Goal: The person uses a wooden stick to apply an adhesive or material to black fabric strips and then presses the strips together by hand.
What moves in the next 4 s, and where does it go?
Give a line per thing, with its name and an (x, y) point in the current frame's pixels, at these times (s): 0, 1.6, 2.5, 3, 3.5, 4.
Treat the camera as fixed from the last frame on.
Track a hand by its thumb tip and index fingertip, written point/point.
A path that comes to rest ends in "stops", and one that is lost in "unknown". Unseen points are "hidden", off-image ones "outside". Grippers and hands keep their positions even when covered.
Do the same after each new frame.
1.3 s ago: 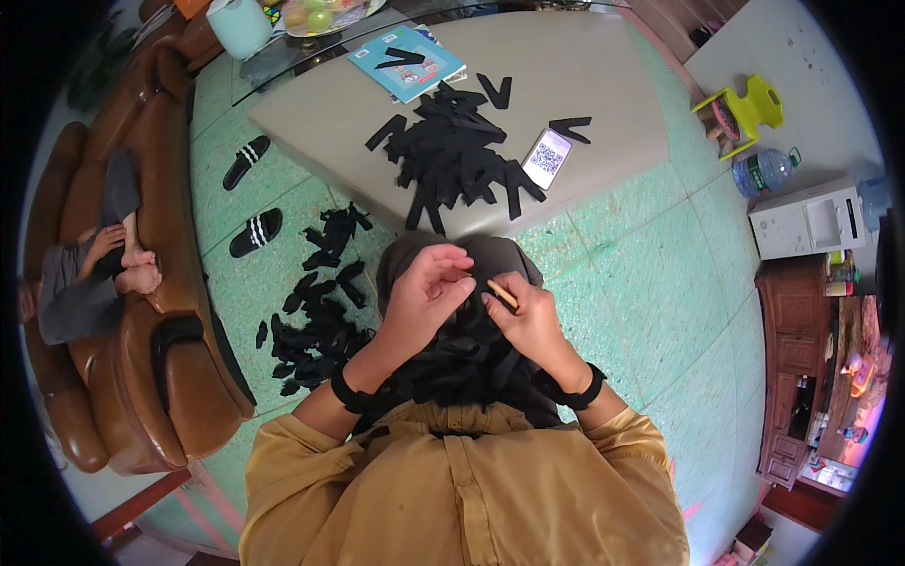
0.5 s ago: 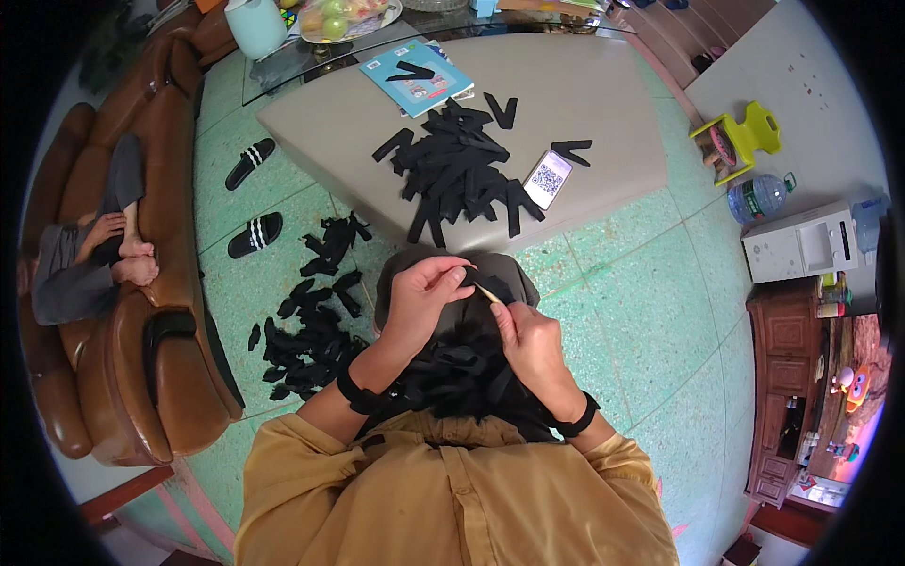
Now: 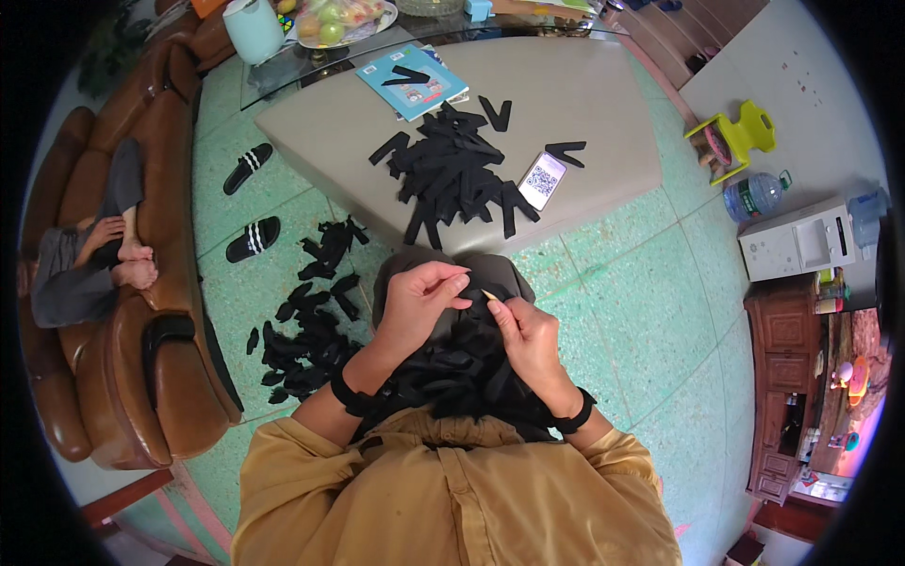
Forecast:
V-shaped black fabric strip: (479, 290) (473, 283) (484, 297) (474, 308) (479, 284) (463, 292)
left hand: (461, 278)/(466, 274) (476, 296)/(478, 275) (478, 285)/(471, 279) (475, 276)/(473, 276) (481, 293)/(482, 279) (463, 262)/(463, 266)
right hand: (492, 306)/(505, 320) (489, 304)/(496, 318) (499, 304)/(513, 310) (484, 306)/(501, 318) (488, 303)/(490, 318) (512, 309)/(524, 321)

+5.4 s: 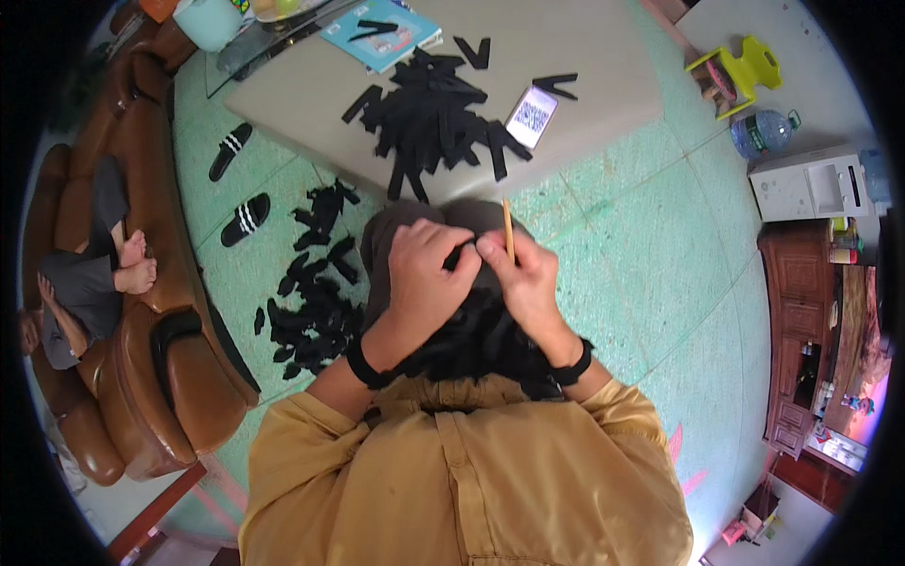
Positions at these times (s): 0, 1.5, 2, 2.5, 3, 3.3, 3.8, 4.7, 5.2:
wooden stick: (509, 238) (538, 247) (539, 246) (531, 265) (527, 276) (521, 270) (504, 267) (513, 219) (495, 257)
V-shaped black fabric strip: (465, 253) (480, 257) (478, 252) (468, 254) (472, 263) (478, 264) (474, 258) (480, 264) (467, 263)
left hand: (466, 243)/(466, 233) (468, 262)/(469, 249) (471, 256)/(470, 241) (448, 258)/(440, 238) (445, 255)/(444, 246) (462, 260)/(461, 252) (466, 253)/(474, 237) (464, 274)/(454, 275) (452, 238)/(454, 237)
right hand: (484, 240)/(486, 242) (500, 255)/(500, 245) (497, 259)/(501, 249) (495, 269)/(499, 256) (498, 276)/(503, 263) (488, 277)/(492, 261) (489, 273)/(500, 269) (487, 237)/(492, 234) (495, 262)/(493, 248)

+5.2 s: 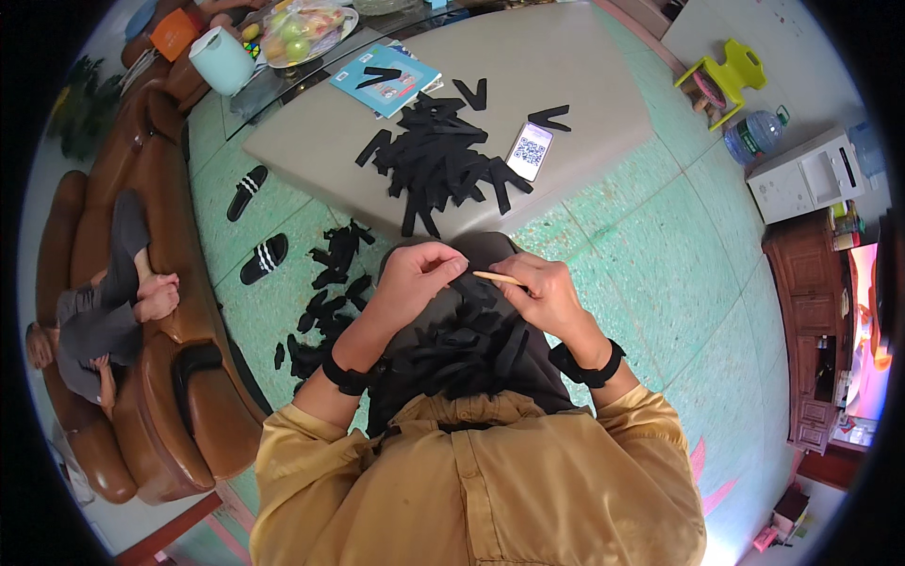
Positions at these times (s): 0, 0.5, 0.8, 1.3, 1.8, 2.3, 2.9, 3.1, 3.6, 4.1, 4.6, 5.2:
wooden stick: (502, 279) (483, 269) (509, 271) (523, 308) (553, 358) (553, 365) (579, 320) (572, 317) (563, 311) (559, 299) (540, 303) (534, 305)
V-shaped black fabric strip: (477, 286) (478, 290) (475, 294) (472, 297) (485, 327) (493, 333) (498, 310) (494, 309) (494, 308) (495, 304) (499, 315) (489, 311)
left hand: (462, 264)/(464, 263) (468, 269)/(471, 270) (444, 270)/(449, 271) (442, 274)/(449, 271) (453, 315)/(461, 308) (464, 320)/(473, 317) (466, 308)/(468, 300) (468, 303)/(470, 297) (474, 302)/(477, 292) (487, 303)/(487, 296) (493, 307)/(489, 303) (471, 293)/(466, 288)
right hand: (502, 283)/(500, 271) (489, 275)/(484, 267) (512, 278)/(508, 269) (513, 286)/(508, 269) (528, 329)/(527, 323) (527, 335)/(524, 330) (527, 316)/(535, 309) (527, 311)/(537, 312) (519, 311)/(528, 311) (513, 308)/(521, 310) (504, 313)/(512, 312) (504, 315)/(509, 314)

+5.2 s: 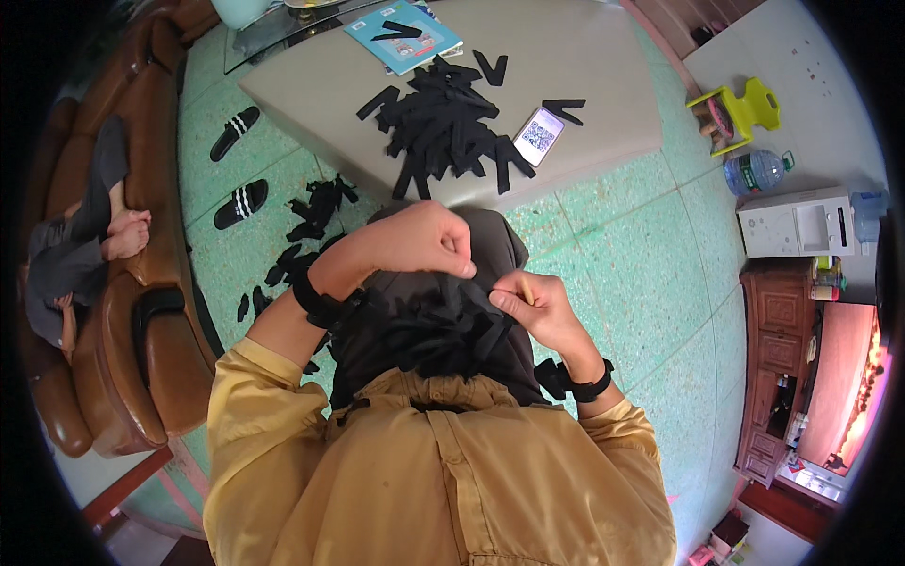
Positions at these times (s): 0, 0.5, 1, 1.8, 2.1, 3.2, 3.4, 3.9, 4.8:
wooden stick: (527, 291) (535, 267) (522, 282) (538, 278) (542, 260) (510, 300) (520, 259) (542, 266) (538, 258)
V-shaped black fabric strip: (481, 290) (478, 269) (477, 272) (489, 266) (497, 262) (483, 243) (479, 244) (478, 250) (485, 273)
left hand: (466, 269)/(460, 263) (464, 256)/(463, 252) (473, 254)/(478, 249) (472, 265)/(466, 273) (471, 255)/(471, 259) (459, 246)/(467, 239) (462, 252)/(470, 244) (466, 258)/(464, 248) (474, 266)/(472, 258)
right hand: (495, 297)/(500, 297) (494, 270)/(499, 274) (493, 279)/(498, 272) (511, 260)/(513, 263) (507, 273)/(497, 243) (502, 272)/(485, 258) (493, 265)/(493, 258) (493, 264)/(495, 267) (499, 268)/(494, 254)

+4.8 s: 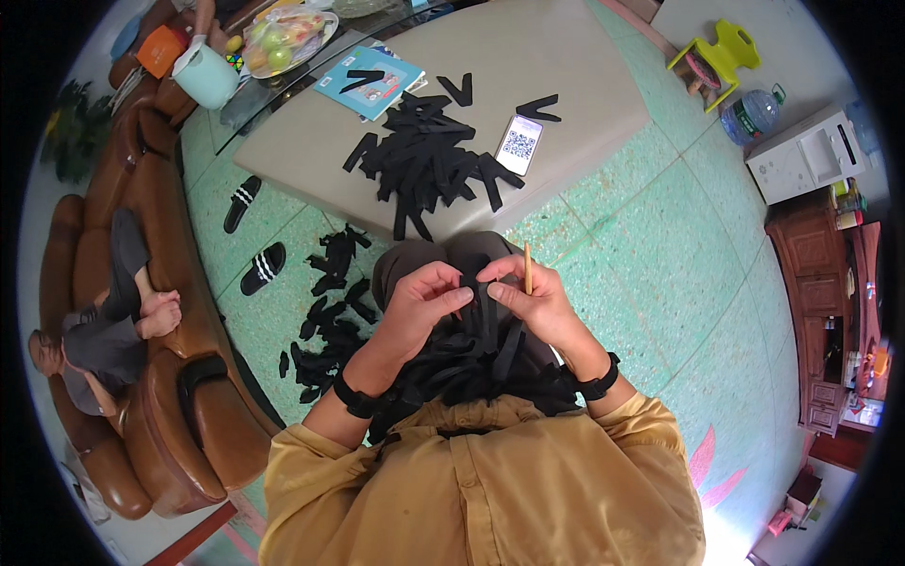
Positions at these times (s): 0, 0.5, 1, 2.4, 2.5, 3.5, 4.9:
wooden stick: (527, 272) (527, 265) (532, 291) (524, 261) (524, 257) (511, 272) (528, 283)
V-shaped black fabric strip: (479, 297) (477, 286) (482, 296) (475, 279) (475, 277) (483, 295) (494, 285)
left hand: (467, 293)/(464, 286) (471, 288)/(468, 278) (478, 301)/(466, 297) (478, 293)/(461, 279) (477, 292)/(460, 277) (472, 306)/(481, 314) (474, 293)/(467, 292)
right hand: (491, 290)/(484, 277) (484, 287)/(485, 280) (490, 296)/(497, 292) (487, 280)/(500, 270) (487, 276)/(499, 265) (481, 294)/(497, 290) (486, 288)/(510, 288)

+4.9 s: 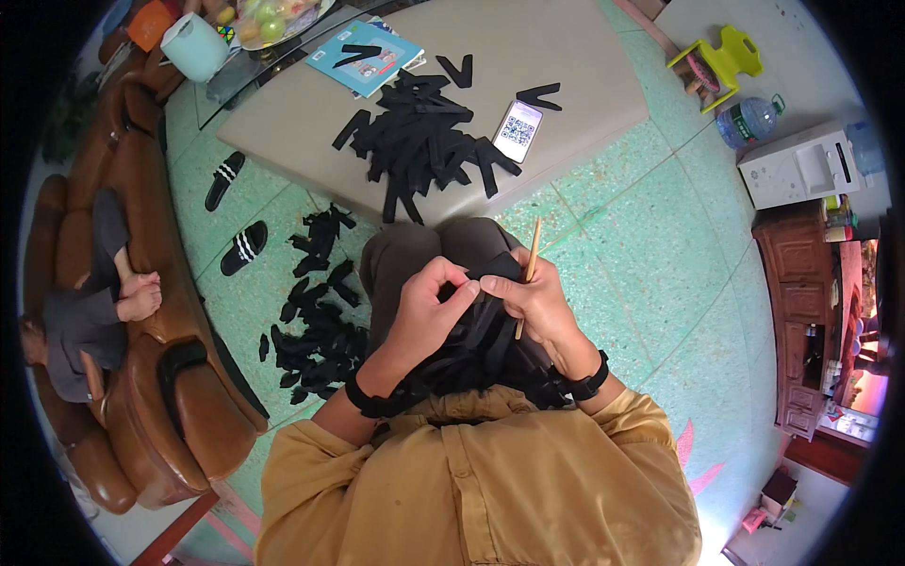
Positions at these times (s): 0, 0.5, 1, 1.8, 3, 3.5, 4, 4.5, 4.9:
wooden stick: (529, 276) (540, 275) (533, 275) (513, 237) (510, 288) (517, 277) (500, 285) (495, 278) (491, 287)
V-shaped black fabric strip: (493, 276) (497, 271) (498, 268) (480, 258) (455, 239) (460, 268) (463, 285) (453, 281) (461, 288)
left hand: (471, 284)/(464, 282) (475, 284)/(465, 281) (473, 277)/(462, 277) (470, 282)/(464, 284) (444, 250)/(442, 267) (456, 271)/(462, 275) (453, 279)/(453, 282) (451, 278)/(457, 283) (454, 289)/(451, 292)
right hand: (486, 279)/(509, 281) (496, 271)/(514, 271) (487, 274)/(499, 264) (489, 260)/(496, 244) (496, 286)/(492, 277) (482, 288)/(483, 290) (477, 294)/(476, 304) (476, 301)/(469, 308) (469, 292)/(467, 299)

